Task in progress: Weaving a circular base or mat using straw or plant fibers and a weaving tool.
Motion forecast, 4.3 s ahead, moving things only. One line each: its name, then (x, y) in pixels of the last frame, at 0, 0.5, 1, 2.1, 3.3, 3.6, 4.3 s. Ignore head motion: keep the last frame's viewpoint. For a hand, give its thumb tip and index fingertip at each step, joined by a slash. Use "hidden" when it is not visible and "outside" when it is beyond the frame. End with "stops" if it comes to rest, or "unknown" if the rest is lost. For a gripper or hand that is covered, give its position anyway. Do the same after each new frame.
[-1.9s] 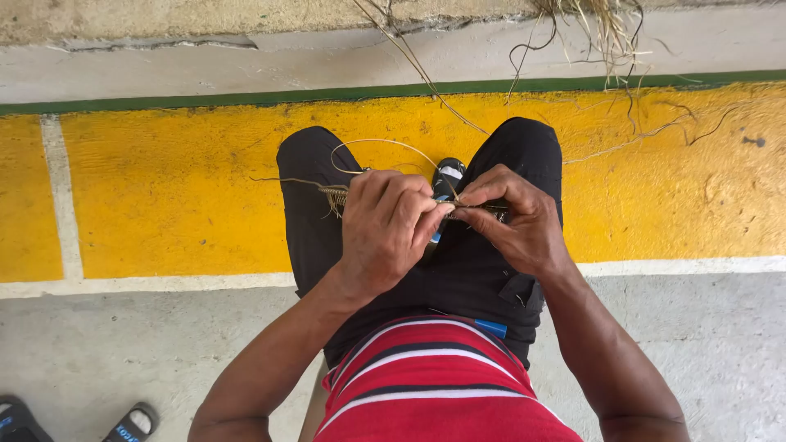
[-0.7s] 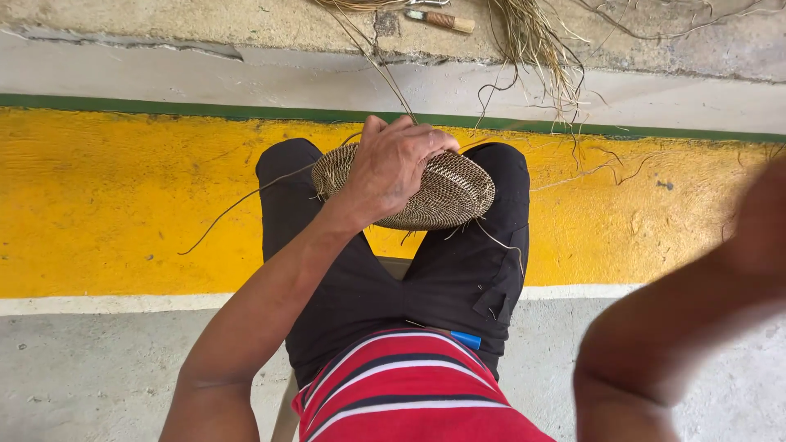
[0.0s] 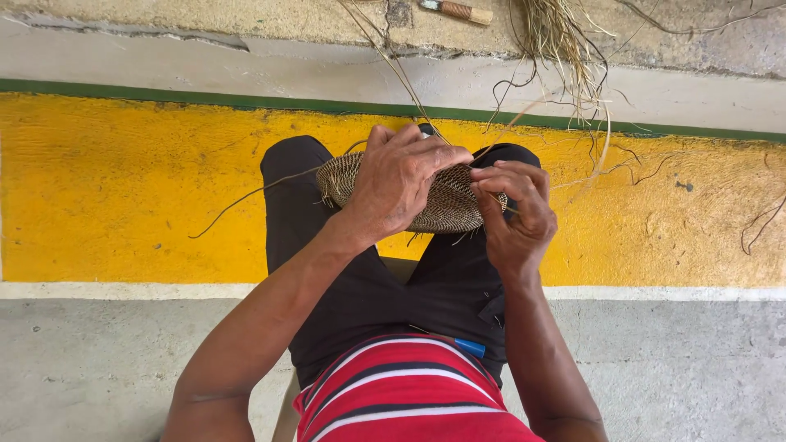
thin pale weaving strand: (587, 104) (431, 289) (450, 198) (504, 84) (535, 75) (525, 100) (492, 246)
left hand: (438, 170)/(466, 155) (431, 189)/(474, 177) (444, 178)/(468, 168) (444, 155)/(456, 151) (430, 159)/(452, 151) (430, 162)/(457, 152) (433, 172)/(460, 164)
right hand: (468, 185)/(480, 184) (471, 165)/(463, 166) (491, 139)/(483, 121) outside (477, 175)/(490, 172) (456, 174)/(469, 172) (496, 32)/(494, 48)

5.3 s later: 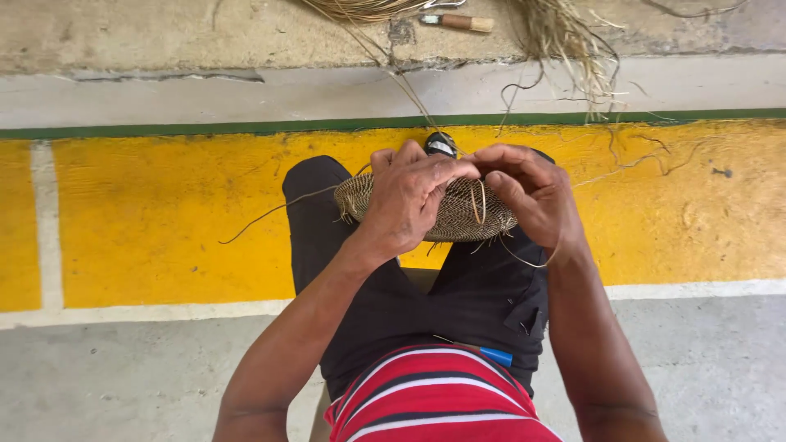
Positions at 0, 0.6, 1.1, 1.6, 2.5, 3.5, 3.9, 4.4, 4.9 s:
thin pale weaving strand: (479, 211) (437, 102) (475, 83) (515, 83) (469, 147) (478, 104) (482, 85) (521, 115) (464, 248)
left hand: (454, 186)/(478, 175) (434, 171)/(457, 163) (435, 177)/(455, 165) (427, 181)/(454, 165) (441, 188)/(466, 178) (447, 180)/(457, 171) (428, 193)/(458, 174) (429, 190)/(461, 168) (443, 198)/(468, 183)
right hand: (491, 176)/(484, 158) outside (511, 178)/(541, 160) (472, 186)/(481, 179) (493, 95)/(492, 103) unknown

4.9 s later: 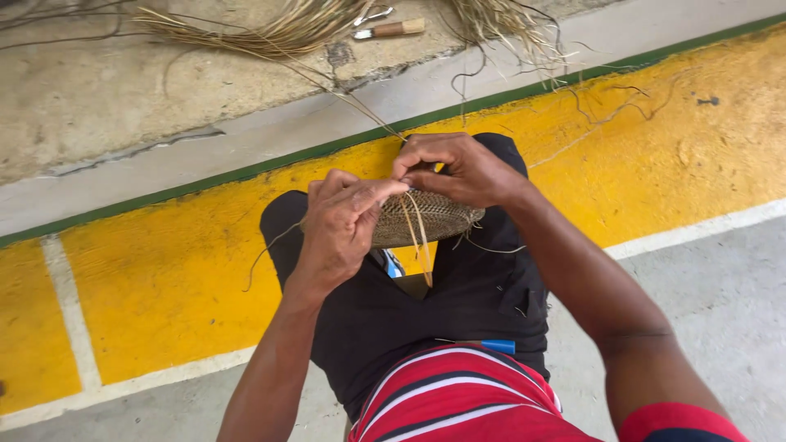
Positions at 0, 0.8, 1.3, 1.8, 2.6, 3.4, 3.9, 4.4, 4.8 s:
round woven fiber mat: (395, 217) (393, 212) (398, 219) (387, 224) (389, 223) (405, 217) (411, 207) (408, 211) (399, 219)
thin pale weaving strand: (422, 246) (393, 151) (412, 135) (439, 113) (442, 151) (441, 228) (414, 149) (423, 124) (434, 95)
left hand: (387, 203)/(405, 184) (385, 200)/(400, 185) (388, 193)/(397, 178) (384, 197)/(397, 178) (390, 199)/(402, 180) (401, 198)/(423, 177) (403, 189)/(421, 170) (392, 188)/(400, 169) (390, 199)/(405, 175)
right hand: (407, 180)/(398, 170) (392, 10)/(386, 30) (429, 3)/outside (417, 208)/(417, 199) (408, 202)/(409, 189) (438, 65)/(433, 64) (403, 21)/(398, 46) unknown

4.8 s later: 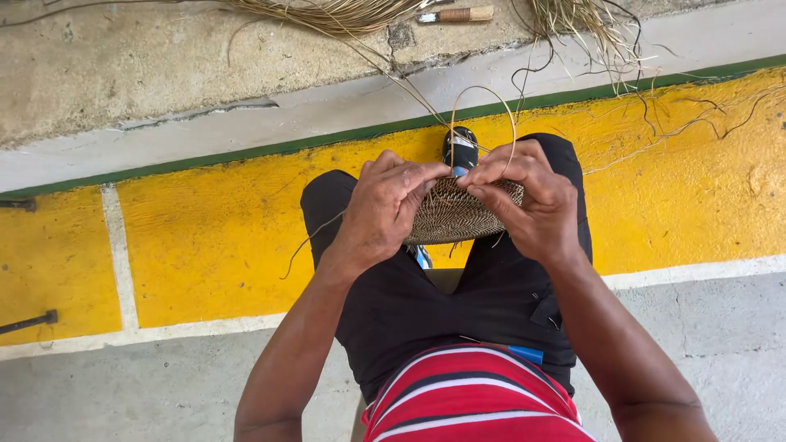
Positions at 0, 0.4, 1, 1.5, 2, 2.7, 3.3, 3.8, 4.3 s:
round woven fiber mat: (434, 210) (434, 215) (433, 232) (434, 228) (447, 225) (441, 203) (443, 196) stops
thin pale weaving strand: (485, 88) (498, 148) (500, 306) (504, 297) (509, 243) (492, 228) (457, 180) (475, 140) (511, 58)
left hand: (427, 189)/(445, 167) (427, 198)/(448, 171) (442, 274)/(435, 263) (446, 260)/(452, 241) (443, 241)/(450, 224) (442, 188)/(467, 170) (441, 172)/(461, 155) (449, 174)/(464, 161) (437, 164)/(454, 152)
right hand: (469, 190)/(474, 176) (460, 200)/(462, 190) (477, 269)/(480, 256) (465, 255)/(475, 239) (472, 210)/(474, 187) (489, 155)/(475, 143) (467, 17)/(455, 32) unknown

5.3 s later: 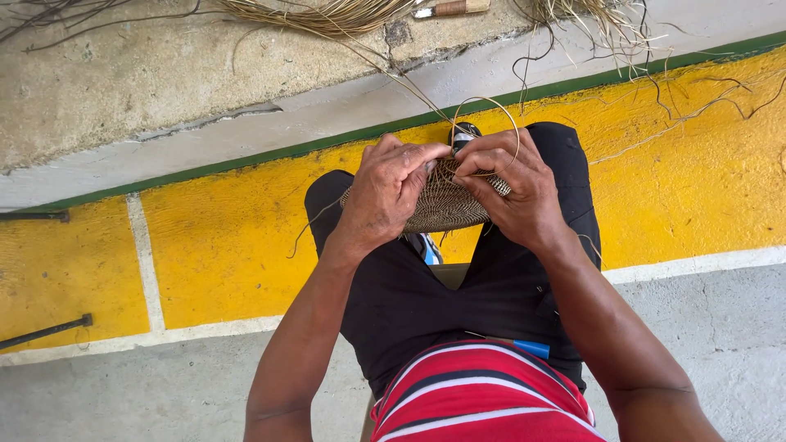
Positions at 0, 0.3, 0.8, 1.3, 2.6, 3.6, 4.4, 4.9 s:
round woven fiber mat: (430, 198) (429, 199) (431, 202) (432, 205) (432, 208) (429, 202) (425, 205) (427, 216)
thin pale weaving strand: (491, 101) (498, 98) (494, 123) (490, 117) (505, 139) (493, 167) (482, 79) (455, 97)
blue-handled awl: (517, 345) (517, 345) (517, 345) (517, 345) (517, 345) (517, 345) (490, 236) (483, 249)
left hand: (428, 169)/(447, 147) (427, 170)/(448, 149) (431, 172)/(448, 151) (431, 176)/(445, 156) (436, 178)/(447, 161) (436, 167)/(450, 154) (446, 202)/(431, 181) (452, 218)/(438, 206)
right hand: (458, 179)/(465, 171) (459, 176)/(468, 165) (452, 174)/(459, 164) (452, 180)/(457, 167) (453, 183)/(455, 172) (499, 301)/(500, 279) (481, 247)/(475, 207) (474, 258)/(469, 223)

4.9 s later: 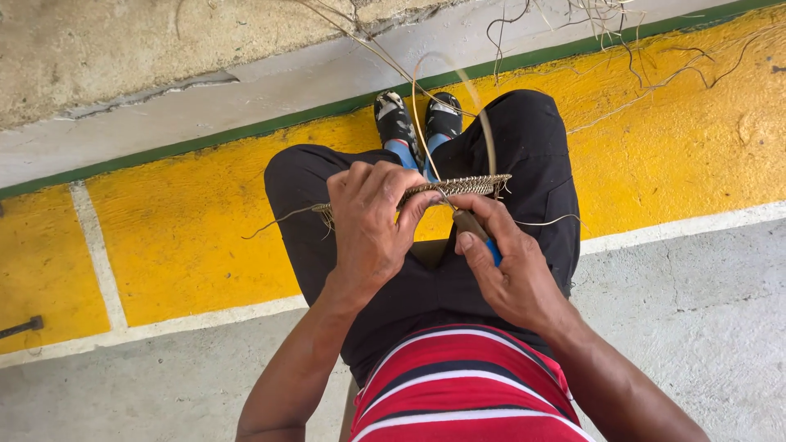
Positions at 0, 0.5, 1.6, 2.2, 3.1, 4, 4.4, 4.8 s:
thin pale weaving strand: (442, 56) (466, 48) (464, 81) (472, 64) (466, 57) (475, 50) (485, 54) (474, 43)
blue-handled awl: (473, 228) (464, 227) (459, 229) (461, 232) (457, 221) (446, 218) (447, 222) (438, 226)
left hand: (439, 195)/(424, 183) (437, 195)/(418, 180) (437, 208)/(420, 196) (431, 200)/(414, 187) (428, 199)/(415, 185) (422, 194)/(403, 183) (424, 194)/(403, 184) (415, 190)/(393, 180)
right hand: (462, 238)/(457, 200) (461, 240)/(449, 193) (452, 242)/(444, 202) (453, 245)/(444, 199) (458, 236)/(447, 192) (449, 234)/(439, 190) (440, 232)/(432, 188) (437, 239)/(424, 191)

